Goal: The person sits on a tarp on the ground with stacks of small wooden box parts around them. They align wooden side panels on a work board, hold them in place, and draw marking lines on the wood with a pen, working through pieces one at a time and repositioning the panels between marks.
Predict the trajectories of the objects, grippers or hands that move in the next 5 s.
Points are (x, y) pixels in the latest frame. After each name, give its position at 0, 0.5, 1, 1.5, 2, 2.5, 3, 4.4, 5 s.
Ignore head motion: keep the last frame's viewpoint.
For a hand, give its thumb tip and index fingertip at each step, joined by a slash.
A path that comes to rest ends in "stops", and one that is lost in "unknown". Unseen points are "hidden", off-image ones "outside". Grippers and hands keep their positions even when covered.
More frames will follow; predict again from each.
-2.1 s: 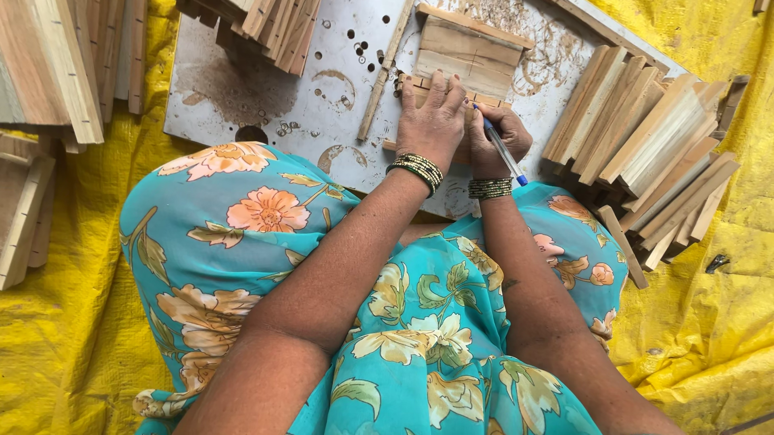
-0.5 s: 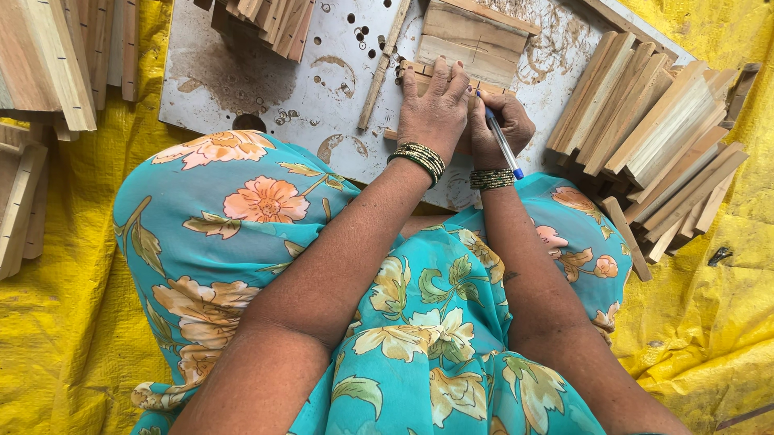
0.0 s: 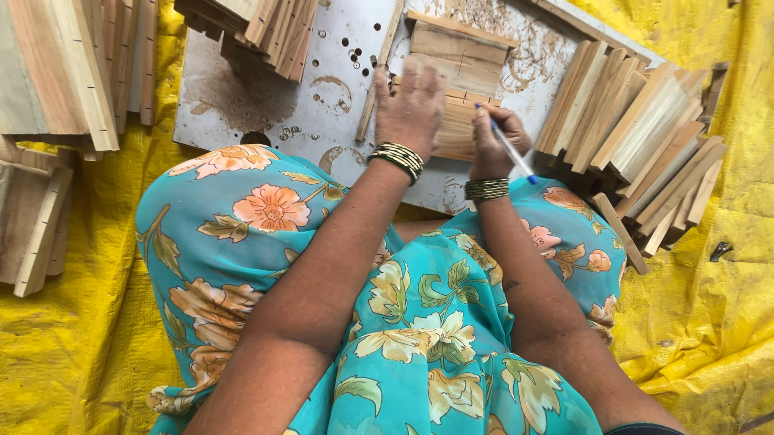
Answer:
blue ballpoint pen: (508, 145) (477, 140) (478, 137) (477, 139) (476, 138) (476, 140) (477, 139) (453, 131) (445, 134)
left hand: (429, 138)/(436, 77) (428, 105)/(428, 82) (434, 114)/(430, 87) (432, 111)/(428, 84) (432, 111)/(429, 84) (433, 110)/(429, 82) (433, 111)/(429, 83) (413, 100)/(408, 92) (408, 105)/(404, 99)
right hand: (479, 106)/(482, 103) (448, 101)/(453, 96) (450, 100)/(456, 98) (449, 101)/(454, 100) (448, 100)/(454, 98) (448, 103)/(453, 101) (447, 101)/(452, 98) (424, 91)/(430, 88) (418, 97)/(424, 95)

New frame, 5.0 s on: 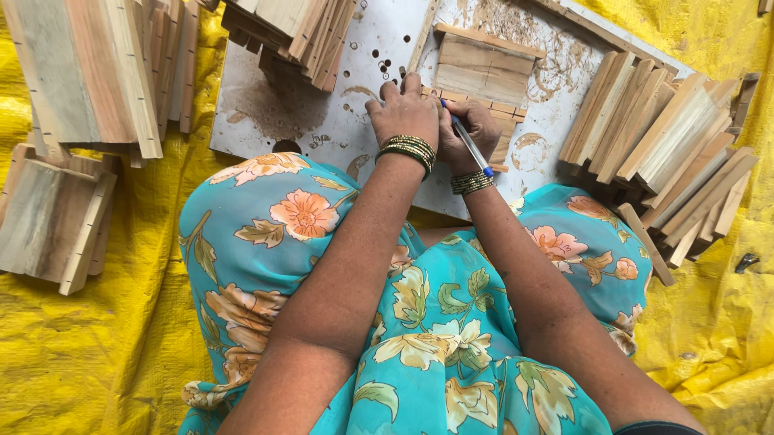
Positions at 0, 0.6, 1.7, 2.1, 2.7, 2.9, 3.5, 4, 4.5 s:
blue ballpoint pen: (468, 141) (466, 142) (465, 142) (465, 141) (577, 134) (528, 162) (497, 175) (470, 183) (544, 161)
wooden side panel with rails: (468, 135) (468, 135) (468, 135) (468, 135) (468, 135) (468, 135) (459, 155) stops
left hand: (431, 112)/(427, 106) (433, 112)/(424, 104) (431, 113)/(427, 100) (432, 110)/(423, 104) (410, 101)/(407, 83) (408, 115)/(400, 111) (407, 115)/(403, 113) (430, 99)/(426, 88) (505, 114)/(519, 103)
right hand: (442, 104)/(448, 103) (441, 104)/(448, 104) (438, 101)/(444, 101) (436, 99)/(443, 99) (563, 96)/(552, 92) (504, 143)/(506, 139) (470, 162)/(468, 157) (447, 171)/(449, 164) (527, 128)/(521, 131)

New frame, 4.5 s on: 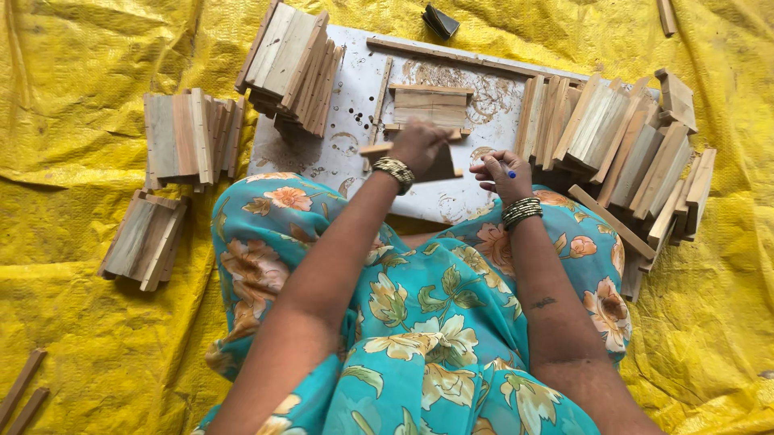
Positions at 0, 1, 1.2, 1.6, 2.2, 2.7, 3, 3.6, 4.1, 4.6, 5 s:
blue ballpoint pen: (504, 168) (489, 168) (482, 169) (493, 165) (493, 165) (494, 166) (494, 167) (494, 166) (494, 166) (493, 166) (505, 166)
left hand: (455, 134)/(464, 125) (390, 149)/(392, 156) (391, 154)/(395, 148) (390, 153)/(400, 143) (390, 151)/(395, 132) (388, 153)/(394, 134) (388, 154)/(396, 136) (388, 153)/(394, 135) (388, 151)/(394, 135) (388, 154)/(393, 134) (403, 157)/(401, 130)
right hand: (479, 144)/(478, 149) (468, 160)/(465, 146) (463, 165)/(460, 143) (465, 162)/(468, 136) (463, 157)/(468, 134) (464, 160)/(468, 135) (464, 159)/(468, 135) (465, 157)/(470, 135) (464, 157)/(468, 136) (465, 157)/(468, 135) (481, 149)/(485, 138)

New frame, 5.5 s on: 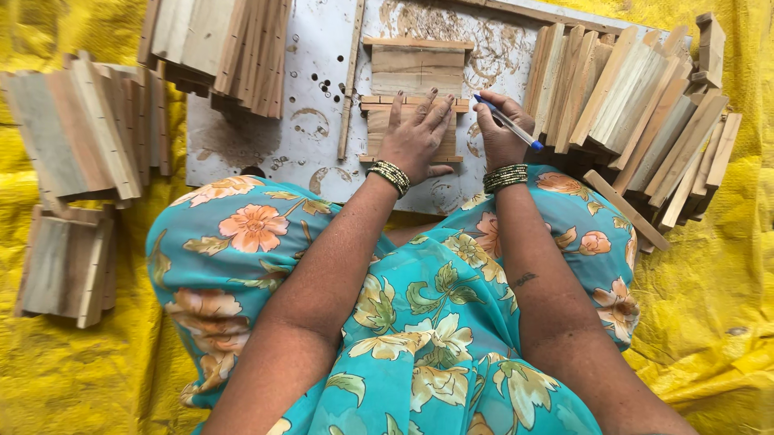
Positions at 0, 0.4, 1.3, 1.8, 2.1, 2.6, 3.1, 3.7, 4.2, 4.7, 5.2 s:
blue ballpoint pen: (508, 122) (508, 132) (509, 136) (508, 137) (507, 138) (506, 139) (505, 138) (495, 130) (485, 134) stops
left hand: (450, 177)/(450, 107) (446, 150)/(462, 109) (457, 140)/(467, 113) (457, 142)/(468, 113) (458, 141)/(469, 113) (458, 140)/(469, 113) (457, 137)/(468, 109) (431, 176)/(441, 96) (435, 128)/(440, 100) stops
right hand: (477, 98)/(480, 85) (476, 113)/(479, 112) (478, 119)/(481, 114) (478, 119)/(481, 114) (479, 119)/(482, 116) (479, 119)/(481, 116) (477, 118)/(481, 116) (463, 112)/(464, 108) (457, 115)/(458, 112) stops

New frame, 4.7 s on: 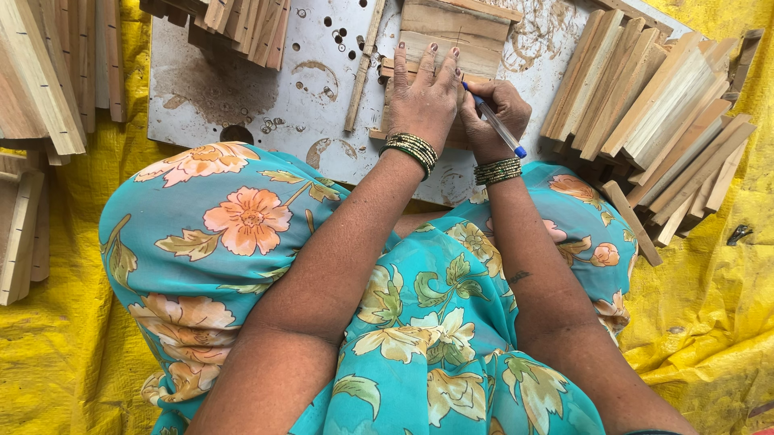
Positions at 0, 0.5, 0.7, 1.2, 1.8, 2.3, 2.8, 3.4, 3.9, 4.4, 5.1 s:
blue ballpoint pen: (493, 120) (493, 121) (492, 120) (492, 121) (489, 120) (490, 121) (503, 109) (482, 108) (479, 107) (477, 108) (471, 111)
left hand: (443, 105)/(456, 68) (441, 103)/(456, 67) (440, 103)/(455, 68) (443, 102)/(456, 66) (440, 102)/(453, 69) (442, 101)/(453, 66) (413, 143)/(428, 47) (426, 88)/(440, 53) (417, 93)/(432, 56) (399, 96)/(415, 22) (399, 122)/(422, 55)
right hand: (467, 91)/(473, 88) (468, 92)/(473, 89) (466, 93)/(473, 90) (468, 94)/(473, 90) (464, 92)/(472, 90) (465, 93)/(471, 90) (476, 76)/(474, 72) (453, 78)/(457, 76) (450, 78)/(453, 76) (447, 80)/(450, 77) (444, 82)/(448, 80)

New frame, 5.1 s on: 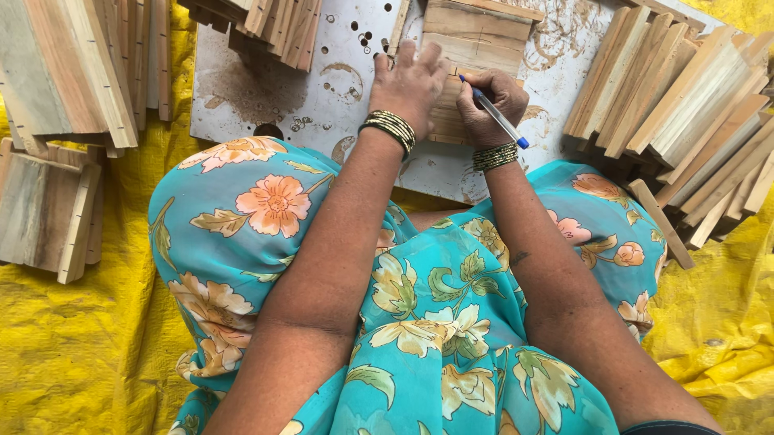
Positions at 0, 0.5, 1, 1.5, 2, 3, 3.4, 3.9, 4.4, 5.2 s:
left hand: (421, 123)/(444, 57) (427, 135)/(454, 59) (430, 105)/(455, 60) (432, 100)/(455, 62) (432, 98)/(454, 61) (436, 95)/(454, 60) (436, 95)/(454, 62) (434, 95)/(455, 60) (373, 83)/(400, 29) (413, 90)/(431, 65)
right hand: (466, 83)/(471, 81) (467, 85)/(472, 83) (469, 86)/(472, 84) (468, 86)/(474, 86) (467, 86)/(472, 86) (469, 85)/(473, 84) (468, 87)/(472, 87) (471, 85)/(475, 86) (464, 71)/(466, 64) (449, 84)/(454, 81)

